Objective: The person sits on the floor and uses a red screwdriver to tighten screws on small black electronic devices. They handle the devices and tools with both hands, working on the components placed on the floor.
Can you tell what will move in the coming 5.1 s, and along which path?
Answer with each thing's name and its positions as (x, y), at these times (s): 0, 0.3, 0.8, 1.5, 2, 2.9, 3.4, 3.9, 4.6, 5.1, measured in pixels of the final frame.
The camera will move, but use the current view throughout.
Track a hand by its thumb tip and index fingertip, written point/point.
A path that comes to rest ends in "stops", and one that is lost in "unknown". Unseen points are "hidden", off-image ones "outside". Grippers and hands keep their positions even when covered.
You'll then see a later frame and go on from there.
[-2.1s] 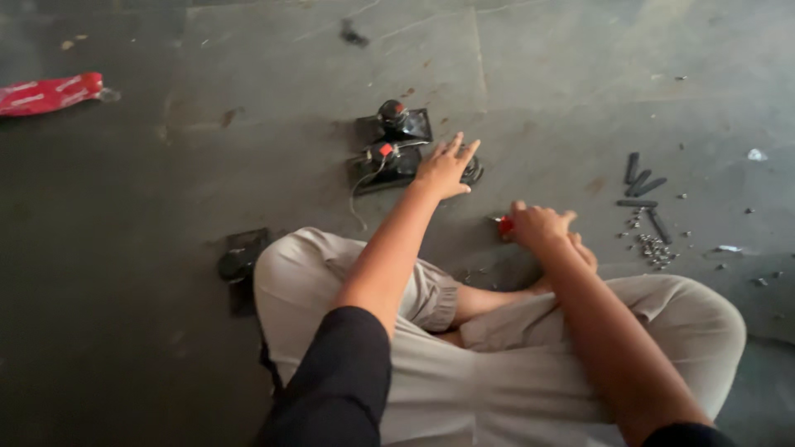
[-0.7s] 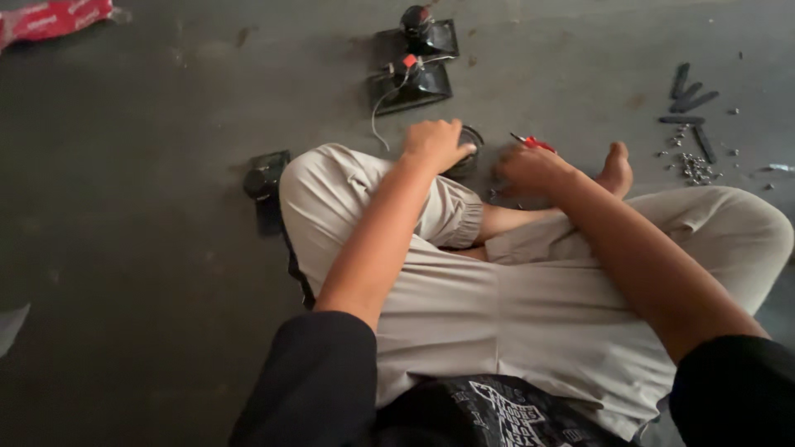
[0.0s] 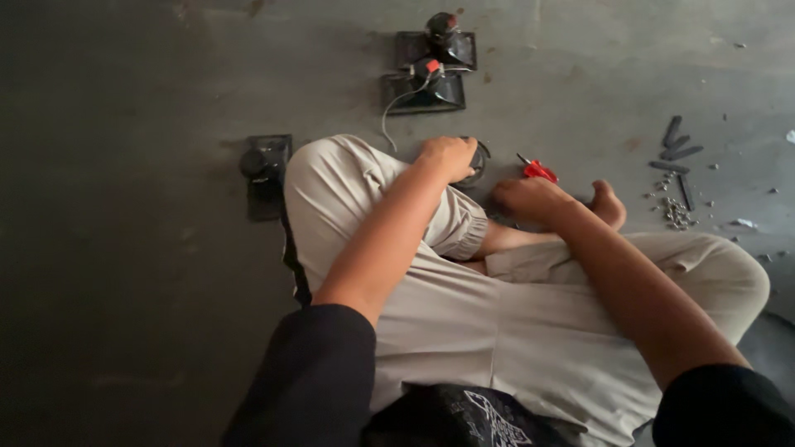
left hand: (474, 172)/(466, 145) (473, 171)/(467, 140) (471, 165)/(464, 134) (466, 163)/(459, 131) stops
right hand: (506, 209)/(502, 202) (503, 191)/(502, 182) (485, 157)/(487, 146) (478, 147)/(480, 139) (476, 152)/(477, 143) (474, 147)/(473, 147) stops

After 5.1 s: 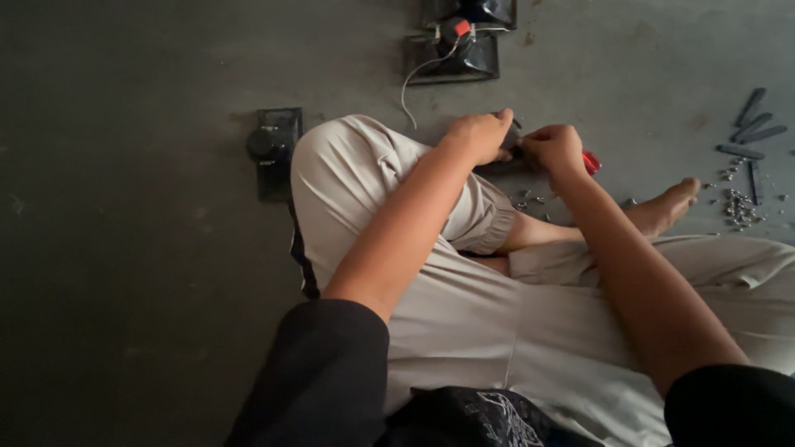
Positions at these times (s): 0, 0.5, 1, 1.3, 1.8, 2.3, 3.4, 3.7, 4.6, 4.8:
red-handled screwdriver: (589, 161) (577, 146) (557, 133) (550, 138) (548, 136) (548, 138) (531, 141) (534, 133) (525, 139) (523, 135)
right hand: (515, 139)/(520, 141) (566, 157)/(585, 146) (552, 150)/(569, 116) (545, 151)/(548, 124) (543, 150)/(547, 121) (545, 150)/(546, 122) (536, 133)/(546, 111) (532, 135)/(544, 112) (528, 131)/(544, 121) (522, 138)/(538, 117)

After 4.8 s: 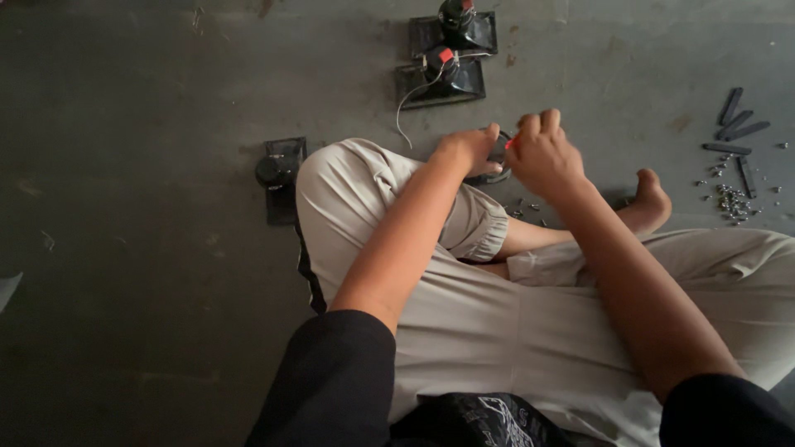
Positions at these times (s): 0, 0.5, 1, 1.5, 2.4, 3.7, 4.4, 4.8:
right hand: (512, 146)/(526, 125) (518, 145)/(535, 132) (509, 150)/(531, 135) (508, 146)/(526, 123) (507, 145)/(523, 125) (508, 146)/(510, 132) (511, 147)/(523, 126) (512, 143)/(524, 122)

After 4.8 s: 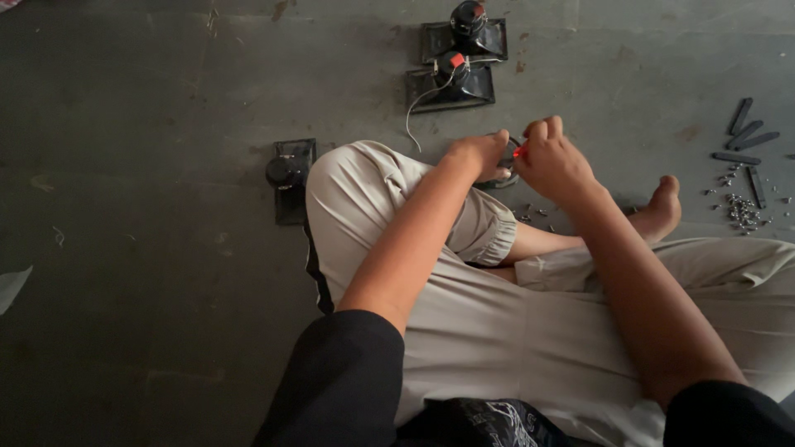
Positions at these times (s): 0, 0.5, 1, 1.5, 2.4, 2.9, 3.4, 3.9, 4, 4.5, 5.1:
red-handled screwdriver: (520, 151) (522, 148) (513, 154) (516, 154) (513, 144) (517, 148) (510, 151) (508, 153) (516, 152) (511, 142) (497, 141)
right hand: (519, 151)/(532, 130) (508, 145)/(535, 136) (517, 152)/(535, 145) (524, 162)/(535, 133) (523, 155)/(532, 121) (526, 143)/(549, 140) (525, 169)/(531, 139) (525, 133)/(549, 147) (531, 139)/(557, 135) (532, 154)/(527, 130) (516, 149)/(543, 144)

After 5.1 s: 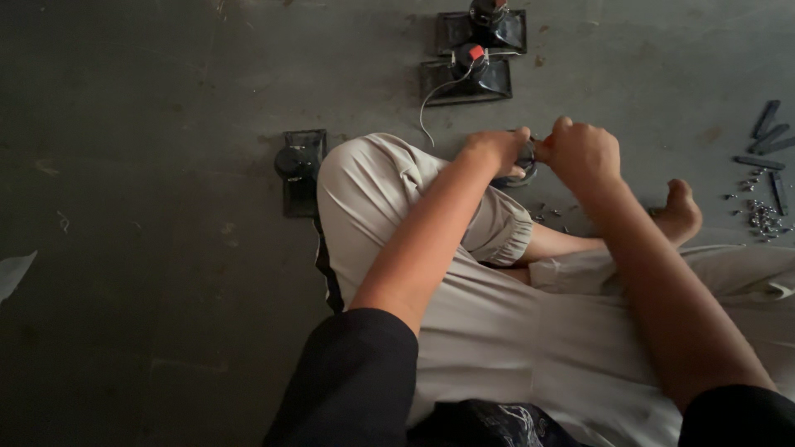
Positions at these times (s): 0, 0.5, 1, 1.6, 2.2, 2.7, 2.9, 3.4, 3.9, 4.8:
red-handled screwdriver: (547, 144) (533, 143) (565, 148) (588, 166) stops
left hand: (520, 174)/(518, 139) (522, 174)/(519, 137) (519, 175)/(514, 137) (523, 170)/(513, 127) (512, 180)/(518, 140) (515, 180)/(510, 148) (517, 185)/(505, 153) (520, 186)/(502, 144) (519, 186)/(500, 152) (517, 187)/(501, 159)
right hand: (533, 148)/(562, 144) (537, 155)/(545, 137) (563, 135)/(572, 158) (570, 207)/(565, 186) (546, 167)/(551, 164) (540, 165)/(543, 156) (536, 165)/(540, 158) (532, 165)/(540, 155) stops

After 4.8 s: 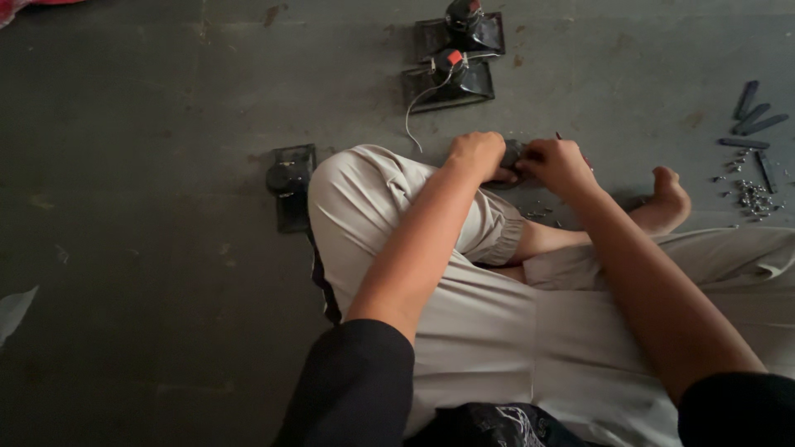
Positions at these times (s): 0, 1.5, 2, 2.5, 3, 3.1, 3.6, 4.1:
red-handled screwdriver: (574, 154) (574, 154) (574, 154) (557, 156) (554, 145) (549, 138) (568, 125) (550, 137)
right hand: (520, 164)/(525, 153) (526, 163)/(529, 152) (520, 167)/(523, 155) (555, 156)/(570, 130) (558, 146)/(589, 126) (559, 143)/(578, 120) (569, 126)/(586, 104) (551, 133)/(571, 112)

